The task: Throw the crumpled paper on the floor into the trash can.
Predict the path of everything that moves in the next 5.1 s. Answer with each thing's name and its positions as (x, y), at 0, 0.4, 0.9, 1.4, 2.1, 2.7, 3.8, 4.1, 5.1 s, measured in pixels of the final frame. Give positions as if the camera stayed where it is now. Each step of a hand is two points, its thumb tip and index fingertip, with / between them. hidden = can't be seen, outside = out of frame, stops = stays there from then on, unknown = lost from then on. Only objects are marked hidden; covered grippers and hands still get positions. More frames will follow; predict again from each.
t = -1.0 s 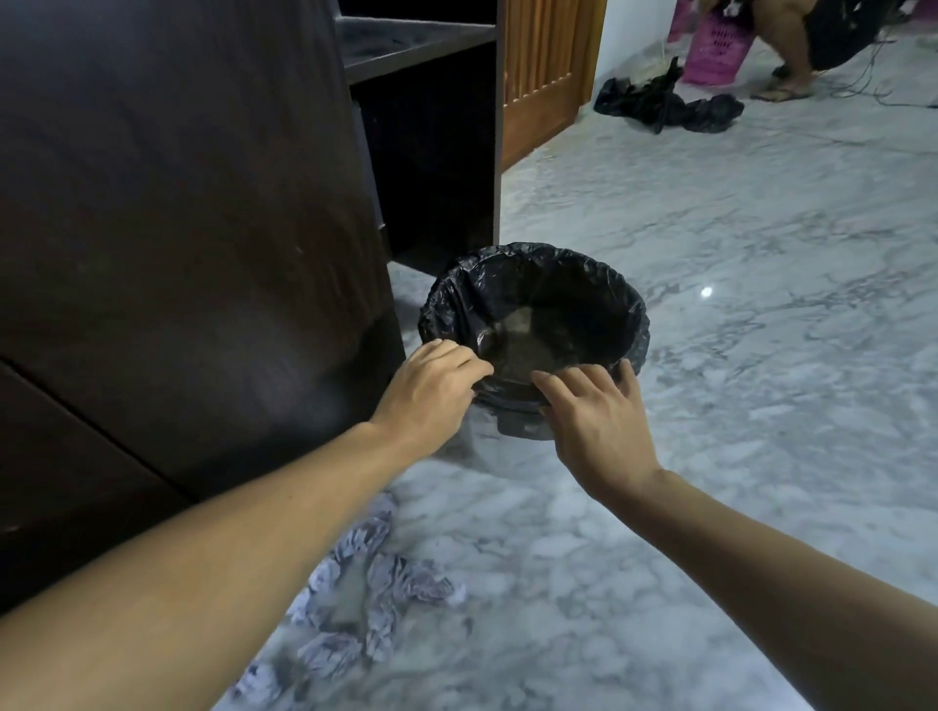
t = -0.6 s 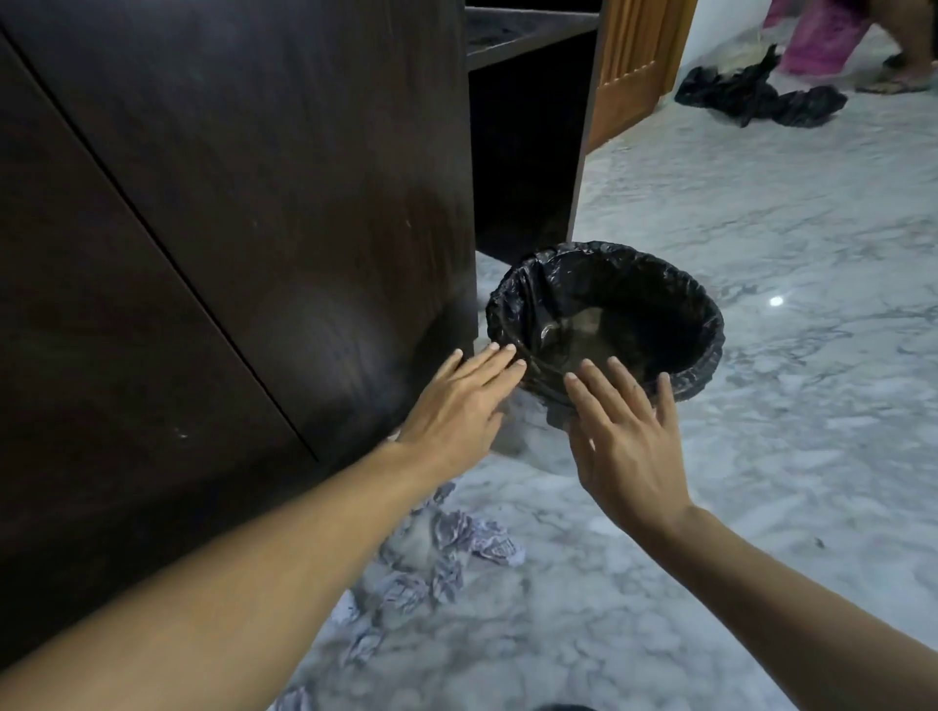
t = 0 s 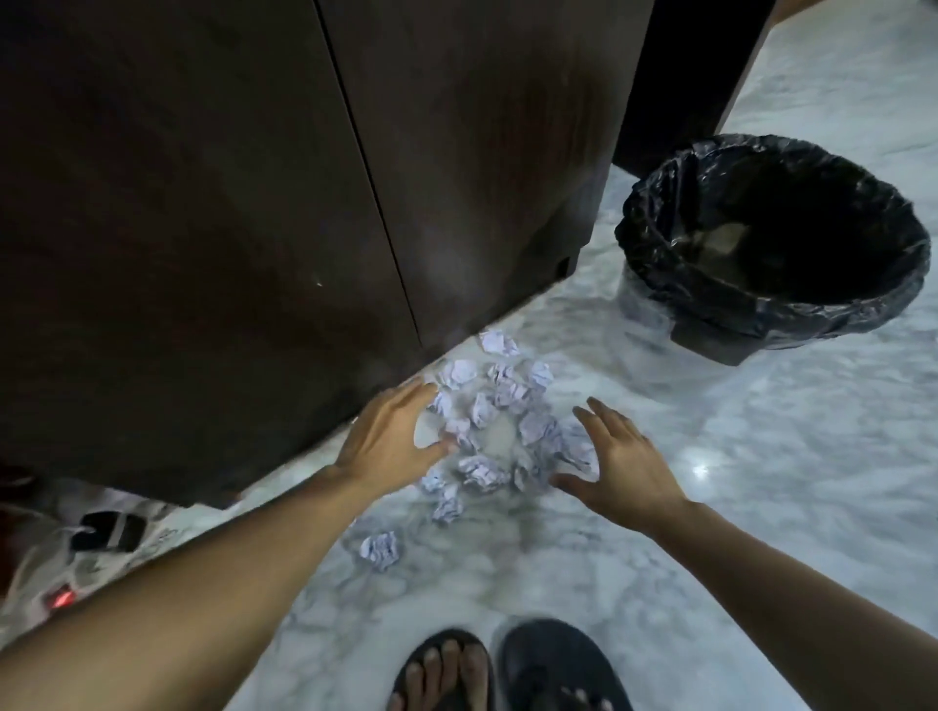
crumpled white paper bunch: (435, 478) (435, 478) (409, 450) (420, 441) (658, 175) (700, 262) hidden hidden hidden
crumpled white paper bunch: (572, 444) (572, 444) (514, 455) (530, 435) (760, 200) hidden hidden hidden hidden
crumpled white paper bunch: hidden (379, 414) (379, 414) (379, 414) (379, 414) (379, 414) (379, 414) (379, 414) (414, 426)
crumpled white paper bunch: (482, 472) (482, 472) (482, 472) (482, 472) (482, 472) (482, 472) (482, 472) (482, 472) (490, 439)
left hand: (458, 442)/(430, 390) (427, 557)/(360, 444) (440, 483)/(407, 434) (429, 456)/(413, 440) (657, 210)/(635, 182) (773, 129)/(735, 166) (475, 491)/(416, 407) (493, 503)/(439, 419) (446, 449)/(426, 412)
right hand: (549, 475)/(574, 402) (502, 520)/(527, 414) (484, 484)/(484, 413) (522, 452)/(507, 422) (711, 203)/(736, 161) (843, 249)/(839, 187) (492, 422)/(514, 360) (481, 421)/(493, 373) (486, 460)/(478, 409)

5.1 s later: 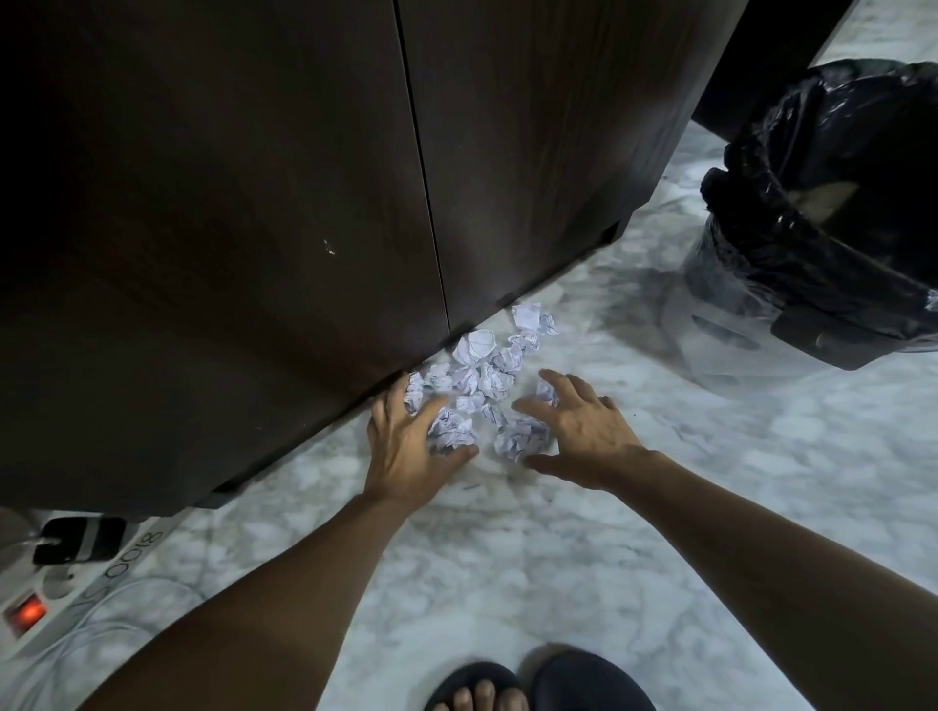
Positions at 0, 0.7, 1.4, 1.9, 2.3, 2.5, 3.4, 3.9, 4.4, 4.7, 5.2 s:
crumpled white paper bunch: (438, 416) (505, 351) hidden hidden hidden hidden hidden hidden hidden hidden hidden
crumpled white paper bunch: (525, 432) (633, 299) hidden hidden hidden hidden hidden hidden hidden hidden hidden
crumpled white paper bunch: (475, 355) (475, 355) (475, 355) (475, 355) (475, 355) (475, 355) (435, 405) (444, 425) (489, 408) (614, 243) hidden
crumpled white paper bunch: (532, 320) (532, 320) (532, 320) (532, 320) (532, 320) (532, 320) (511, 338) (531, 384) (589, 373) (813, 154) outside
left hand: (476, 446)/(451, 399) (525, 355)/(512, 332) (891, 226)/(912, 105) (566, 353)/(532, 293) (538, 413)/(474, 343) (526, 394)/(499, 351) (451, 422)/(447, 385) (462, 428)/(436, 417) (511, 411)/(481, 403) (661, 243)/(606, 238) outside/(890, 118)
right hand: (523, 460)/(513, 398) (607, 343)/(615, 269) outside (676, 311)/(681, 255) (554, 370)/(569, 321) (539, 345)/(541, 301) (467, 377)/(464, 353) (510, 387)/(534, 377) (572, 372)/(584, 363) (785, 129)/(818, 133) outside

